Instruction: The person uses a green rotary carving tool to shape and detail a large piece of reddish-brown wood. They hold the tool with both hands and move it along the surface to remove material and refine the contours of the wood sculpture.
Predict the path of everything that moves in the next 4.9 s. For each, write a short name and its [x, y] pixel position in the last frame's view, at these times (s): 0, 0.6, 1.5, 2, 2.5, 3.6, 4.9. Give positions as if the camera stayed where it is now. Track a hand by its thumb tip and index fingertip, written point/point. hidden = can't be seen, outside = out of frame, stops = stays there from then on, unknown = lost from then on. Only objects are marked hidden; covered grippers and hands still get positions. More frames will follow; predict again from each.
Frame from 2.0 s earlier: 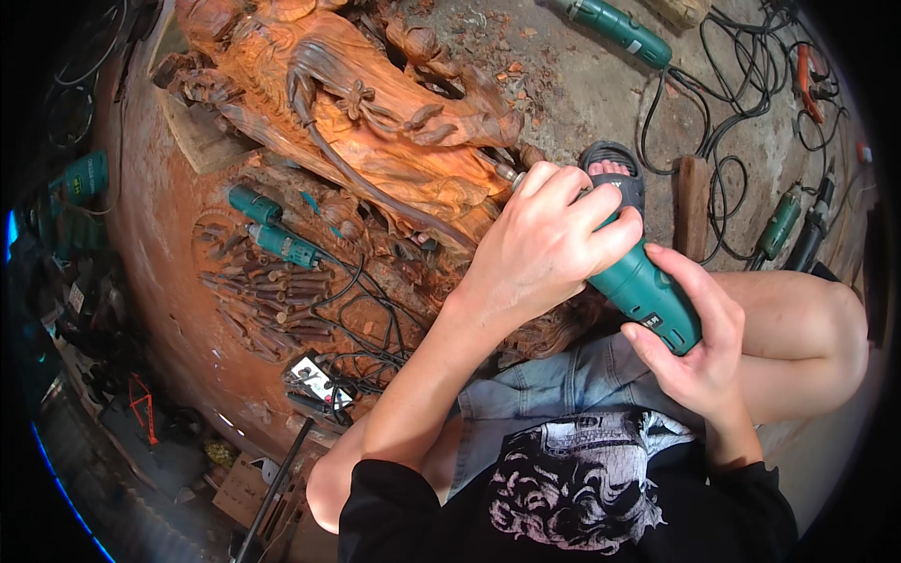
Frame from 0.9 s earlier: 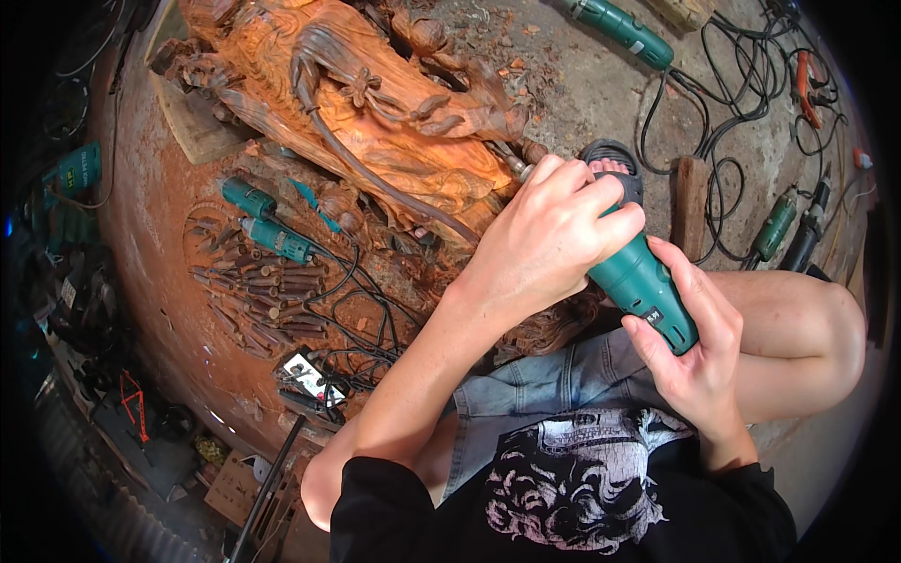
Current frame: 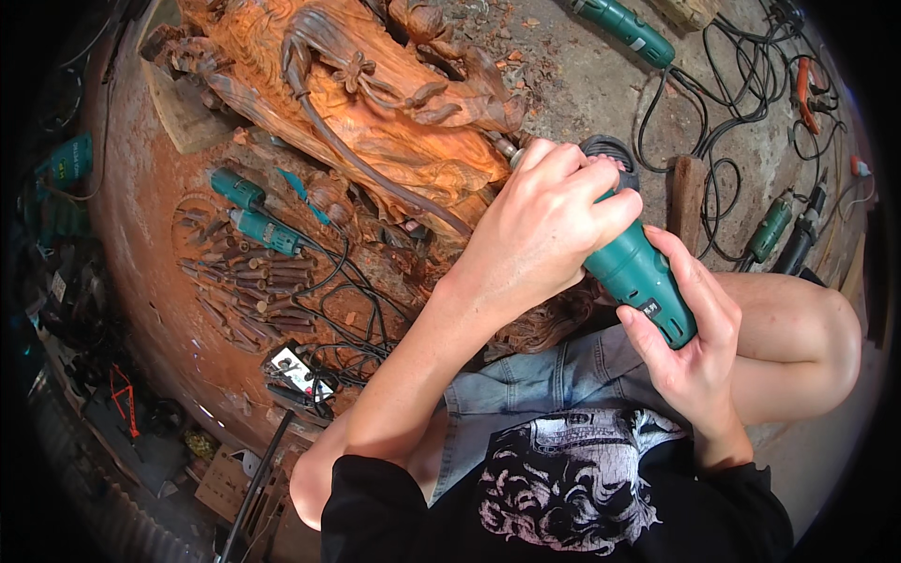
green rotary carving tool: [605, 242] [608, 242] [610, 239] [614, 245] [643, 250] [616, 234] [603, 241]
left hand: [600, 232]/[617, 207] [601, 229]/[615, 204] [598, 224]/[619, 202] [596, 230]/[620, 211] [637, 235]/[656, 204] [620, 227]/[634, 189] [608, 234]/[620, 197]
right hand: [625, 313]/[651, 232] [626, 309]/[649, 229] [629, 306]/[653, 228] [630, 312]/[655, 237] [659, 313]/[684, 247] [639, 302]/[658, 233] [623, 305]/[646, 234]

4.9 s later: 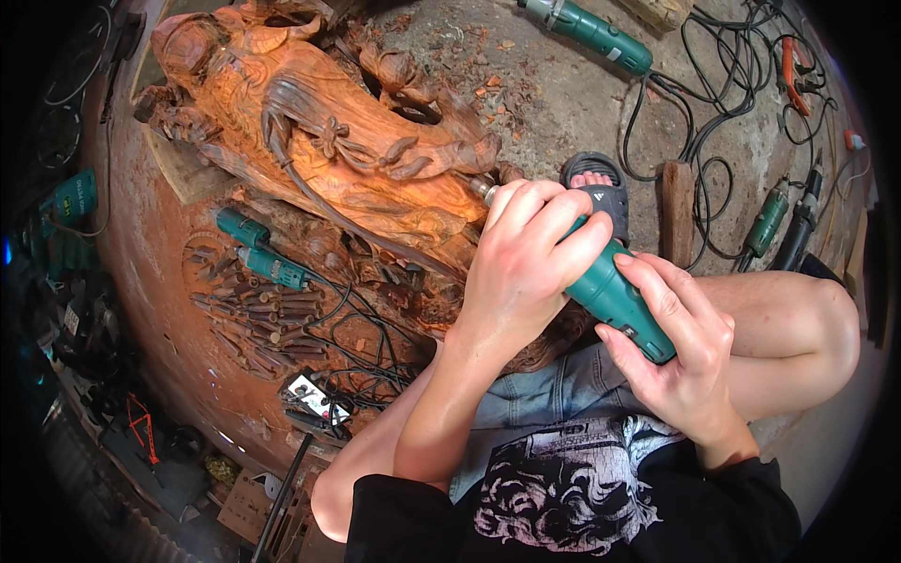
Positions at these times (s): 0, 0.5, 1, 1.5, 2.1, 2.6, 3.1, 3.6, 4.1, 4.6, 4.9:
green rotary carving tool: [583, 267] [588, 270] [584, 264] [587, 271] [593, 268] [594, 264] [590, 260] [604, 270] [611, 268] [616, 268] [674, 325]
left hand: [589, 257]/[597, 222] [588, 263]/[600, 232] [582, 254]/[589, 228] [585, 265]/[599, 232] [586, 256]/[603, 227] [583, 246]/[600, 219] [577, 245]/[595, 216] [591, 258]/[609, 228] [607, 252]/[619, 220] [607, 255]/[621, 224] [665, 311]/[690, 280]
right hand: [606, 326]/[622, 259] [609, 329]/[627, 260] [602, 323]/[619, 255] [609, 329]/[625, 265] [612, 324]/[631, 256] [613, 316]/[629, 249] [610, 313]/[622, 249] [624, 327]/[639, 262] [631, 320]/[644, 261] [635, 333]/[649, 261] [726, 435]/[725, 363]

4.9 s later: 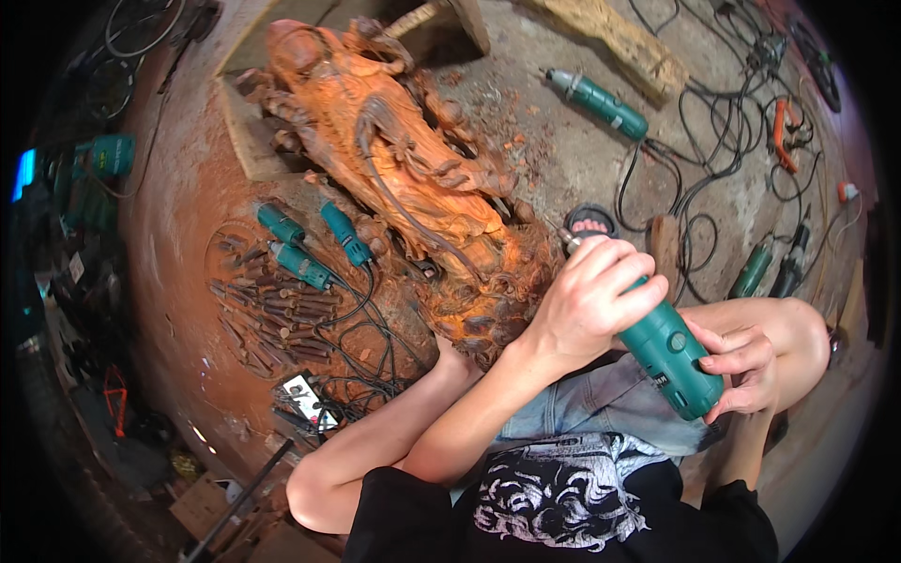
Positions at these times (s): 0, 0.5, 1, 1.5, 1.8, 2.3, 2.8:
green rotary carving tool: [646, 324] [738, 286] hidden [785, 153] [711, 156] [771, 196] [737, 197]
left hand: [639, 314]/[656, 282] [689, 277]/[736, 256] [575, 300]/[573, 292] [612, 312]/[617, 299] [601, 307]/[606, 297] [591, 305]/[591, 292] [575, 301]/[575, 290]
right hand: [703, 431]/[694, 357] [734, 331]/[732, 268] [842, 209]/[837, 157] [771, 192]/[782, 160] [700, 186]/[704, 158] [752, 190]/[762, 188] [724, 208]/[741, 209]

